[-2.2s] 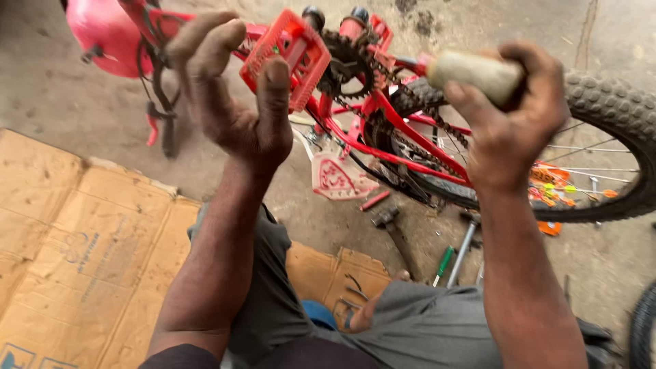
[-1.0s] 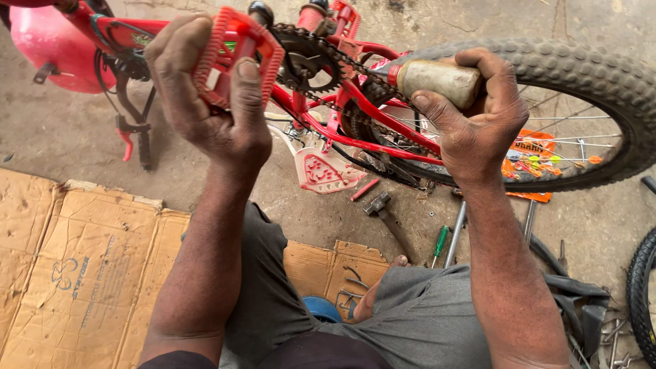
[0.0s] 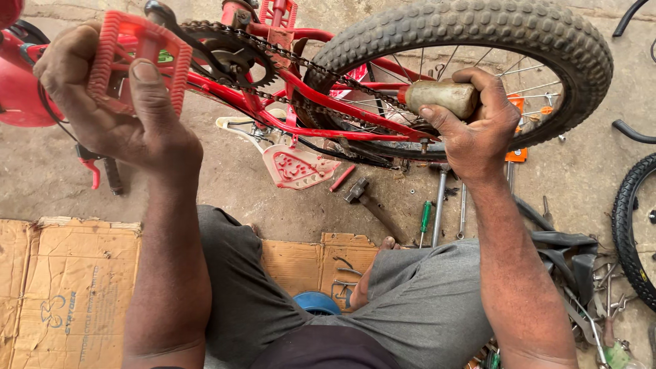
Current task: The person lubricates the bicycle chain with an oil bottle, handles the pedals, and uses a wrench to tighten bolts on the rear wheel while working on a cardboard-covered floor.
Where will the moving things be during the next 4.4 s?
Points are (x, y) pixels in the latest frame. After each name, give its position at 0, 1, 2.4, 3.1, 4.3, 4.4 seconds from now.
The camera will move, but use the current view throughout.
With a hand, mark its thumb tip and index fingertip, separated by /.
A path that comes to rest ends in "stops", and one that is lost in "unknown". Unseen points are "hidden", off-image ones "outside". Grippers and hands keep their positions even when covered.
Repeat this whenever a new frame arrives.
small oil bottle with red cap: (439, 99) (475, 109) (292, 109) (305, 110) (397, 136) (397, 136)
red plastic bicycle pedal: (140, 67) (108, 61) (145, 62) (140, 61) (139, 57) (139, 54)
left hand: (141, 67)/(90, 35) (102, 63)/(69, 40) (150, 57)/(101, 26) (143, 56)/(91, 26) (130, 54)/(95, 36) (128, 52)/(96, 34)
right hand: (421, 107)/(453, 79) (457, 114)/(490, 93) (282, 121)/(305, 99) (295, 118)/(317, 100) (384, 138)/(409, 128) (386, 139)/(411, 129)

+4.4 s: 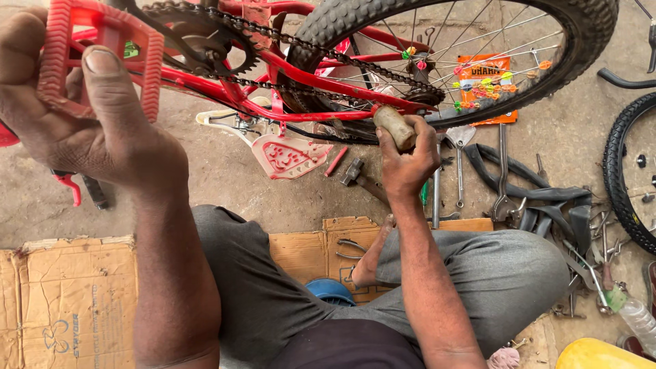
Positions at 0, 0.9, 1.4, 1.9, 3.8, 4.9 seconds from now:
small oil bottle with red cap: (394, 126) (412, 133) outside hidden (314, 81) (389, 86)
red plastic bicycle pedal: (101, 59) (106, 66) (123, 66) (133, 112) (284, 145) (291, 129)
left hand: (87, 59)/(46, 40) (98, 53)/(41, 20) (127, 54)/(84, 15) (132, 129)/(111, 105) (283, 131)/(310, 134) (218, 112)/(257, 116)
right hand: (382, 130)/(407, 119) (414, 138)/(437, 129) outside/(640, 7) (642, 5)/(620, 23) (499, 54)/(537, 35) (357, 89)/(383, 55)

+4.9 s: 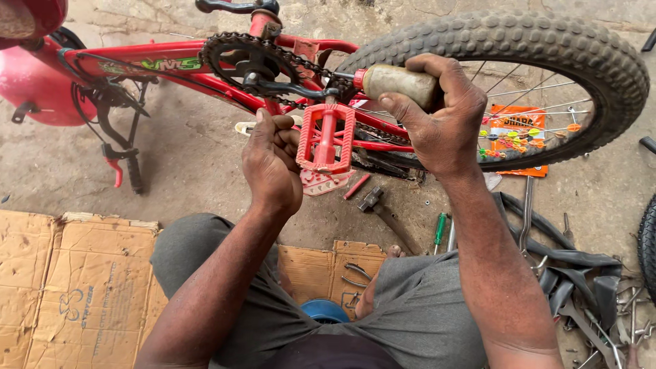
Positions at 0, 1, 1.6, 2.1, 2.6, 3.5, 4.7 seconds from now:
small oil bottle with red cap: (413, 97) (452, 106) (480, 124) (500, 134) (419, 167) hidden (357, 152)
left hand: (256, 114)/(289, 120) (242, 112)/(278, 113) (237, 114)/(277, 113) (227, 111)/(267, 110) (155, 97)/(204, 95) (138, 95)/(184, 87) (111, 102)/(163, 101)
right hand: (382, 98)/(409, 68) (438, 115)/(462, 92) (466, 127)/(488, 108) (488, 139)/(510, 122) (414, 172)/(436, 158) (343, 135)/(362, 120) (349, 153)/(363, 141)

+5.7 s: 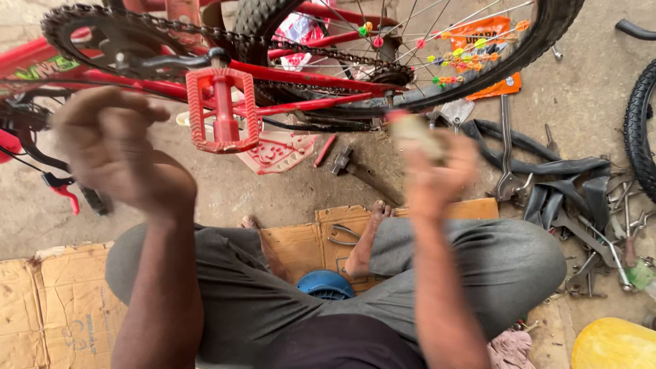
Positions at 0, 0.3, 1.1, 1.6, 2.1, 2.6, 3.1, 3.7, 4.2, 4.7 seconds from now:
small oil bottle with red cap: (416, 137) (655, 81) outside outside outside (443, 2) (325, 46) (386, 61) (434, 67) (458, 71)
red plastic bicycle pedal: (221, 110) (221, 110) (236, 112) (236, 105) (139, 79) outside outside (1, 87) outside outside
left hand: (100, 114)/(109, 97) (254, 131)/(214, 104) (232, 113)/(233, 120) (177, 151)/(221, 114) (142, 68)/(76, 48) outside outside outside/(12, 109) outside outside
right hand: (415, 146)/(439, 132) outside/(650, 71) outside outside outside (599, 14)/outside (311, 55)/(332, 12) (372, 71)/(392, 43) (419, 74)/(441, 47) (444, 70)/(465, 51)

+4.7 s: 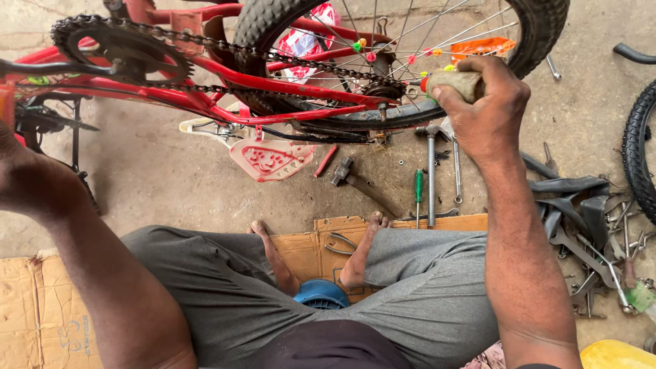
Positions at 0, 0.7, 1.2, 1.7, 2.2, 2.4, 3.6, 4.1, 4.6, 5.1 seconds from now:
small oil bottle with red cap: (453, 86) (446, 92) (312, 126) (320, 118) (366, 123) (376, 124) hidden hidden (326, 52) (317, 45)
red plastic bicycle pedal: (6, 107) (11, 96) (42, 92) (29, 91) (13, 86) (11, 82) (193, 124) (248, 135) (268, 135) (273, 129)
left hand: outside/(13, 101) (6, 82)/(23, 76) (38, 87)/(31, 81) (36, 92)/(26, 79) (17, 89)/(11, 80) (19, 94)/(10, 80) (215, 129)/(207, 137) (262, 118)/(270, 121) (263, 144)/(286, 125) (274, 140)/(290, 133)
right hand: (440, 85)/(460, 68) (431, 106)/(451, 86) (304, 140)/(323, 117) (314, 128)/(332, 110) (356, 126)/(375, 112) (363, 127)/(382, 116) (641, 14)/outside (596, 36)/(611, 11) (313, 62)/(335, 27) (302, 58)/(323, 24)

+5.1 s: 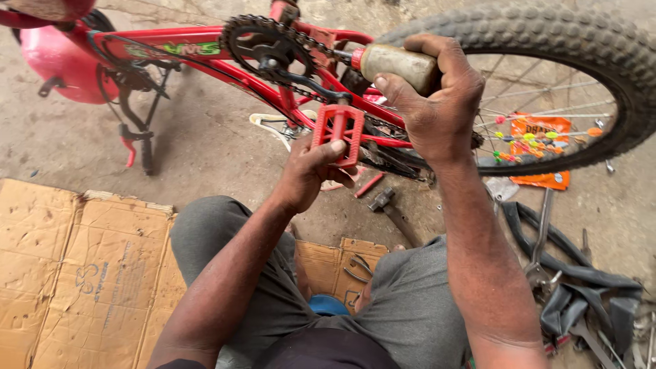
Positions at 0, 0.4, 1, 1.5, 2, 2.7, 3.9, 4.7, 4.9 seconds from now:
small oil bottle with red cap: (397, 68) (442, 86) (481, 108) (510, 122) (571, 136) outside hidden (517, 230) (509, 245)
red plastic bicycle pedal: (337, 136) (331, 132) (323, 128) (323, 128) (320, 119) (183, 98) (142, 80) (283, 118) (130, 39)
left hand: (338, 145)/(350, 142) (331, 140)/(343, 129) (325, 136)/(337, 124) (324, 132)/(336, 125) (320, 125)/(323, 102) (191, 103)/(181, 100) (169, 98)/(150, 76) (272, 109)/(252, 98) (151, 69)/(138, 53)
right hand: (381, 77)/(405, 51) (426, 94)/(450, 67) (469, 112)/(489, 93) (503, 125)/(519, 109) (566, 135)/(582, 123) outside outside (503, 219)/(531, 219) (496, 232)/(523, 234)

